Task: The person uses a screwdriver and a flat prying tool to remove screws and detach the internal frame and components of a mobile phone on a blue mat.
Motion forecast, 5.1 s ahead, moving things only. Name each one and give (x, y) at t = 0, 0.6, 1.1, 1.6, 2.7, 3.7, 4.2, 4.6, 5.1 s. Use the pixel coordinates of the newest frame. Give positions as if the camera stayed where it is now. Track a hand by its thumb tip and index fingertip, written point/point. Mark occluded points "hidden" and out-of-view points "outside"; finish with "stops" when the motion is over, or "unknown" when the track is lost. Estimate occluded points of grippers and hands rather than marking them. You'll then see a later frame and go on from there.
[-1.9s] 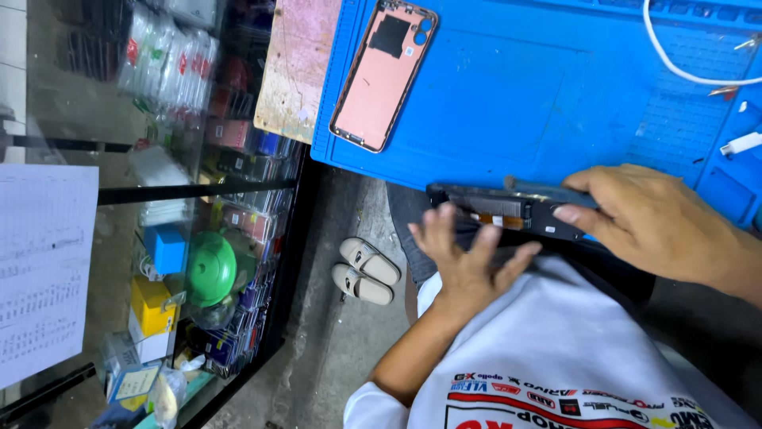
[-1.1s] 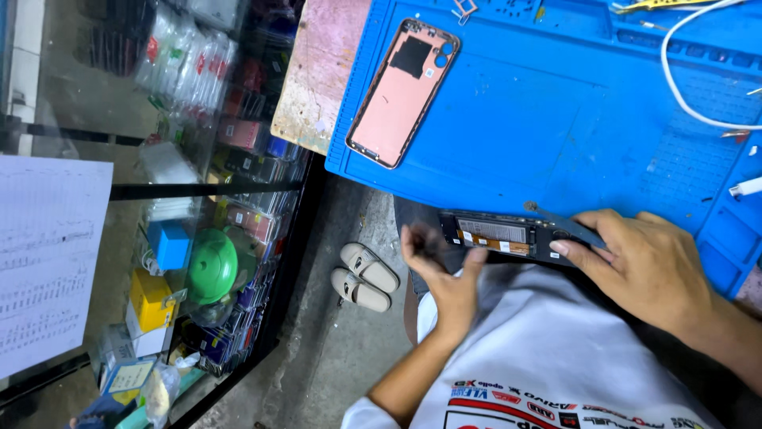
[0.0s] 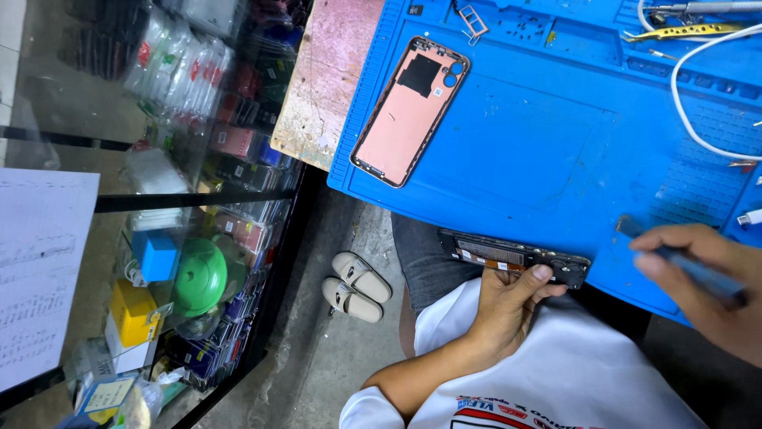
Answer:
black opened phone body: (514, 259) (511, 253) (511, 247) (508, 249) (512, 247) (508, 252) stops
blue-handled prying tool with brush end: (688, 265) (682, 255) (634, 218) (657, 234) (652, 252) (680, 308) (662, 309) (655, 317) (646, 301)
left hand: (546, 267)/(544, 248) (544, 260)/(544, 242) (542, 254)/(536, 234) (540, 254)/(537, 238) (544, 255)/(536, 234) (540, 257)/(537, 242) (530, 258)/(526, 244) stops
right hand: (642, 274)/(643, 244) (610, 252)/(621, 227) (595, 260)/(605, 244) (595, 261)/(609, 249) (595, 261)/(601, 243) (605, 280)/(621, 267) (594, 280)/(617, 272) (594, 288)/(616, 281) (590, 288)/(608, 277)

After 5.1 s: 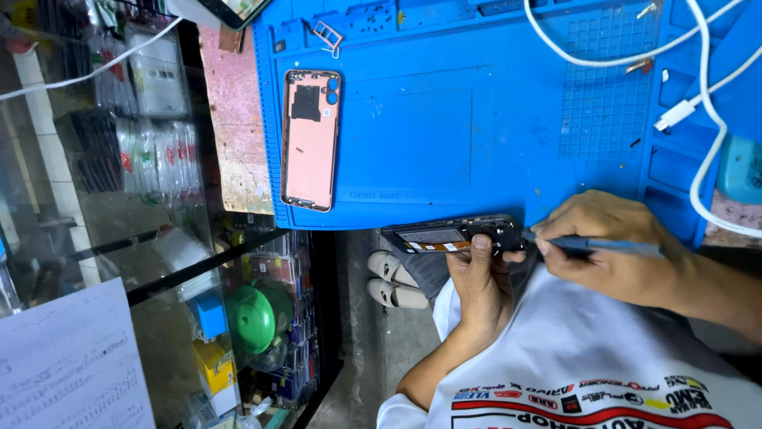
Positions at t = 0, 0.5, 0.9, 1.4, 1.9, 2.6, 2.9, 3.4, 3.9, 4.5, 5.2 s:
black opened phone body: (454, 236) (465, 235) (470, 235) (467, 236) (466, 233) (462, 234) (461, 235) (461, 233) (460, 235) stops
blue-handled prying tool with brush end: (593, 244) (624, 154) (650, 145) (691, 126) (524, 170) (460, 195) (530, 181) (518, 188) (511, 182) (613, 253) (682, 205)
left hand: (478, 237)/(481, 221) (493, 233)/(488, 212) (498, 233)/(485, 212) (494, 236)/(482, 214) (494, 233)/(475, 212) (494, 234)/(480, 213) (490, 234)/(474, 212) (491, 236)/(477, 215) (491, 232)/(479, 211) (485, 235)/(471, 215) (486, 246)/(495, 232)
right hand: (537, 248)/(548, 233) (627, 217)/(610, 171) (610, 150)/(609, 135) (633, 153)/(634, 136) (509, 222)/(512, 200) (475, 233)/(499, 214) (527, 223)/(538, 204) (490, 232)/(500, 213) (507, 231)/(510, 211) (539, 240)/(544, 224) (569, 226)/(565, 226)

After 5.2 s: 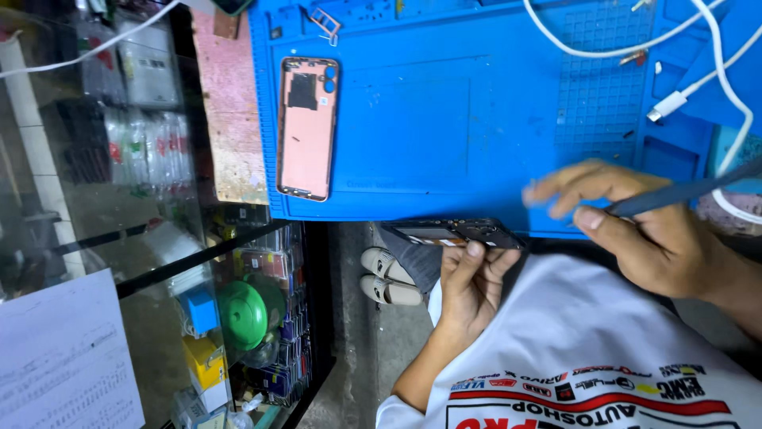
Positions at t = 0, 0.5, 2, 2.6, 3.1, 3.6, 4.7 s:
black opened phone body: (452, 234) (467, 224) (476, 237) (480, 238) (466, 241) (465, 236) (481, 240)
blue-handled prying tool with brush end: (667, 197) (486, 228) (544, 194) (548, 204) (484, 216) (497, 240) (529, 204)
left hand: (476, 240)/(486, 227) (489, 242)/(503, 229) (490, 237)/(468, 213) (493, 238)/(469, 214) stops
right hand: (557, 218)/(553, 218) (485, 240)/(497, 207) (503, 225)/(513, 212) (481, 224)/(496, 213) (468, 228)/(472, 215) (474, 241)/(473, 228) (508, 226)/(530, 220)

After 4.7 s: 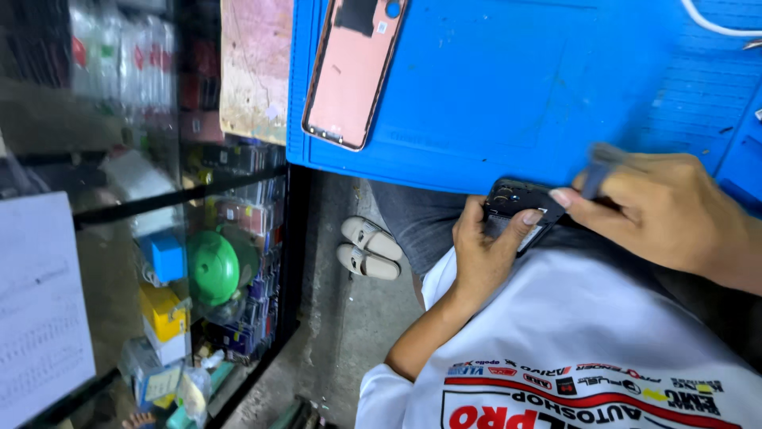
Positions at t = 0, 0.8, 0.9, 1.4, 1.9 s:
black opened phone body: (523, 214) (522, 234) (518, 228) (521, 210) (505, 208)
blue-handled prying tool with brush end: (593, 179) (683, 146) (682, 147) (676, 203) (614, 215)
left hand: (532, 212)/(510, 191) (524, 233)/(507, 201) (523, 232)/(503, 196) (524, 204)/(486, 184) (522, 207)/(487, 189)
right hand: (565, 201)/(588, 197) (627, 160)/(627, 141) (628, 160)/(630, 141) (588, 192)/(595, 173) (531, 203)/(543, 188)

